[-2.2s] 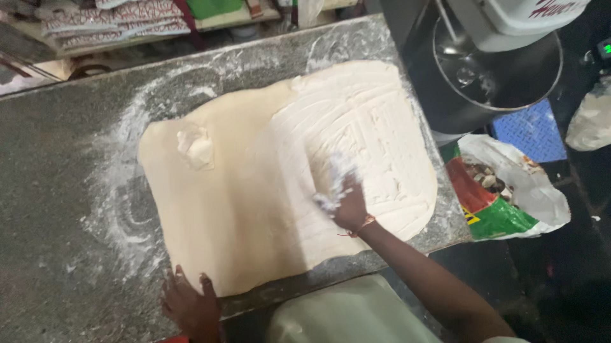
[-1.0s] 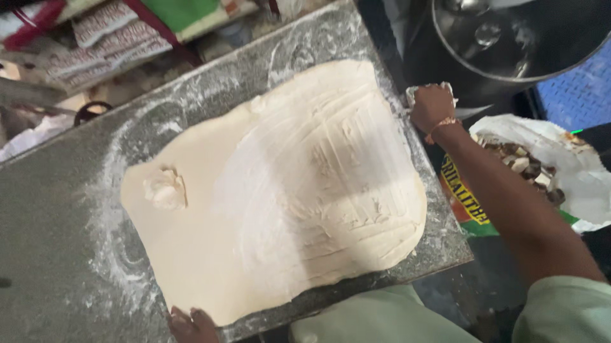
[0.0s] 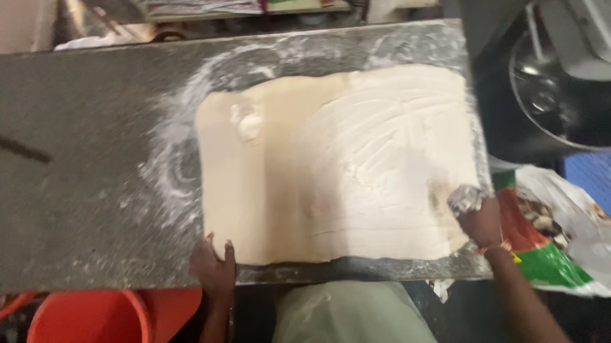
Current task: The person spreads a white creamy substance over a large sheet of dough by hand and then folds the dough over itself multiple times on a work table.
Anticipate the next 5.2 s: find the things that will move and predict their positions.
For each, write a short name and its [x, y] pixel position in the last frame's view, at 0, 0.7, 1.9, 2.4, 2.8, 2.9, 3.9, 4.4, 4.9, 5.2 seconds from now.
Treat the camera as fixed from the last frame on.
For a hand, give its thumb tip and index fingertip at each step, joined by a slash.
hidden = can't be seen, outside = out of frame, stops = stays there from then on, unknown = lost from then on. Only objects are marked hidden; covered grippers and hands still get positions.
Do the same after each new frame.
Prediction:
lump of white creamy fat: [247, 122] [247, 122] [342, 102] [313, 183] [335, 87] [305, 100] hidden hidden hidden hidden
left hand: [225, 242]/[208, 234] [147, 247]/[145, 239] [152, 243]/[149, 239] [156, 238]/[148, 235] [163, 238]/[153, 233] [163, 237]/[152, 232] [166, 240]/[154, 235] [168, 235]/[155, 231] [171, 233]/[157, 229] [164, 234]/[150, 232]
right hand: [451, 201]/[456, 194] [290, 157]/[287, 151] [334, 105]/[330, 89] [305, 190]/[299, 182] [336, 96]/[329, 85] [320, 102]/[316, 92] [317, 180]/[303, 173] [305, 181]/[294, 170] [273, 160]/[264, 144] [282, 147]/[270, 139]

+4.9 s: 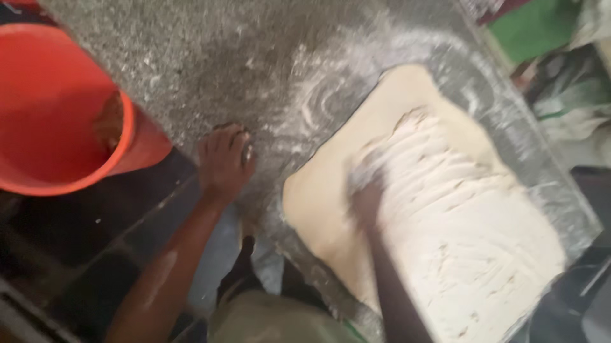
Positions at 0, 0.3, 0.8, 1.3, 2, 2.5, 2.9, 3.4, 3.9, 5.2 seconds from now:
left hand: [253, 143]/[248, 126] [249, 139]/[241, 123] [245, 140]/[239, 125] [247, 140]/[241, 126] [247, 136]/[241, 125] [248, 141]/[241, 130] [247, 145]/[239, 133] [238, 142]/[231, 133] [237, 142]/[231, 134] [252, 152]/[248, 141]
right hand: [376, 174]/[386, 156] [401, 181]/[398, 161] [352, 202]/[350, 187] [337, 168]/[335, 150] [310, 191]/[312, 177] [325, 204]/[323, 185] [372, 132]/[370, 117] [335, 198]/[336, 180] [327, 193]/[323, 183] [336, 219]/[344, 204]

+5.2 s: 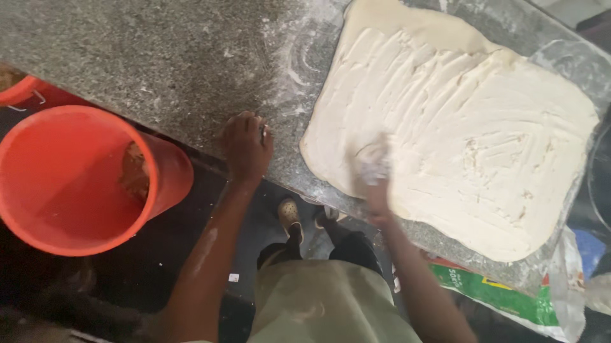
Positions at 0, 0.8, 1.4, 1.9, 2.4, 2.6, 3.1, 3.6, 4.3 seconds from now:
left hand: [266, 130]/[259, 122] [271, 129]/[259, 116] [270, 132]/[260, 121] [274, 127]/[266, 117] [278, 127]/[270, 117] [276, 132]/[263, 118] [241, 126]/[238, 109] [239, 131]/[236, 116] [237, 133]/[232, 118]
right hand: [364, 164]/[365, 147] [367, 177]/[366, 158] [370, 161]/[377, 147] [457, 159]/[453, 142] [404, 144]/[412, 133] [323, 160]/[328, 141] [318, 189]/[330, 170] [352, 175]/[373, 161] [308, 181]/[307, 164]

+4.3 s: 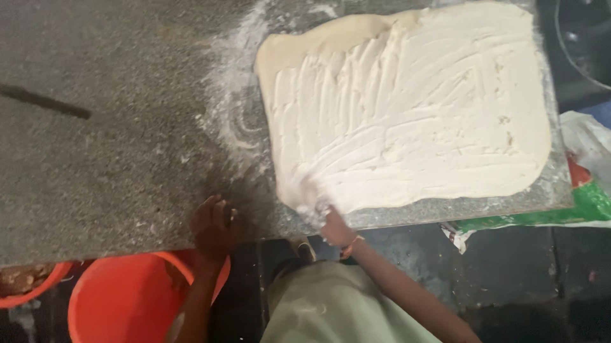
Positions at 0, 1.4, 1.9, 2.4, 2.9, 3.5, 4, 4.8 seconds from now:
left hand: [233, 212]/[223, 202] [213, 153]/[201, 146] [198, 100]/[175, 95] [201, 100]/[180, 96] [203, 103]/[177, 92] [211, 98]/[185, 94] [210, 101]/[181, 95] [204, 95]/[176, 90]
right hand: [313, 212]/[305, 199] [453, 135]/[423, 155] [440, 54]/[429, 49] [326, 94]/[324, 81] [303, 151]/[302, 154] [296, 115]/[300, 100] [336, 64]/[336, 55] [307, 120]/[297, 115]

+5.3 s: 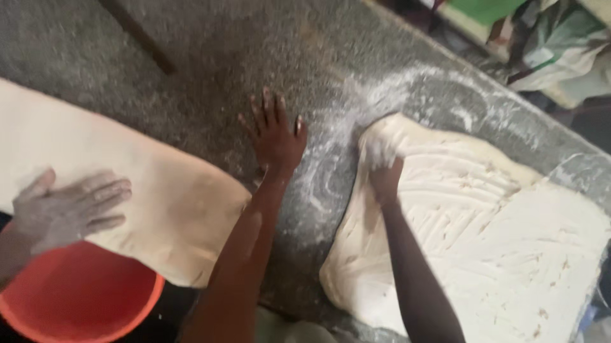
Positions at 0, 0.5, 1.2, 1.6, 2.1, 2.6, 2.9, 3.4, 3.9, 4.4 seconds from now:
right hand: [375, 162]/[372, 147] [391, 144]/[398, 129] [394, 136]/[401, 139] [453, 174]/[455, 162] [553, 218]/[543, 223] [522, 197]/[520, 196] [490, 180]/[494, 178] [465, 158]/[479, 167] [476, 188]/[482, 191] [414, 172]/[415, 162]

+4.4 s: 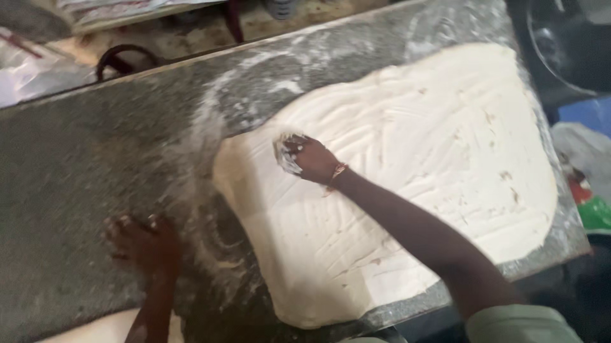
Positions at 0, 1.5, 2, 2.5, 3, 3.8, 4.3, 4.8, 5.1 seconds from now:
left hand: [152, 218]/[121, 216] [156, 226]/[145, 232] unknown
right hand: [291, 158]/[286, 149] [510, 66]/[517, 58] [518, 212]/[528, 200] [389, 247]/[391, 230] [499, 276]/[496, 259] [503, 192]/[514, 185] [458, 188]/[459, 167] [409, 209]/[401, 199] [412, 156]/[420, 134]

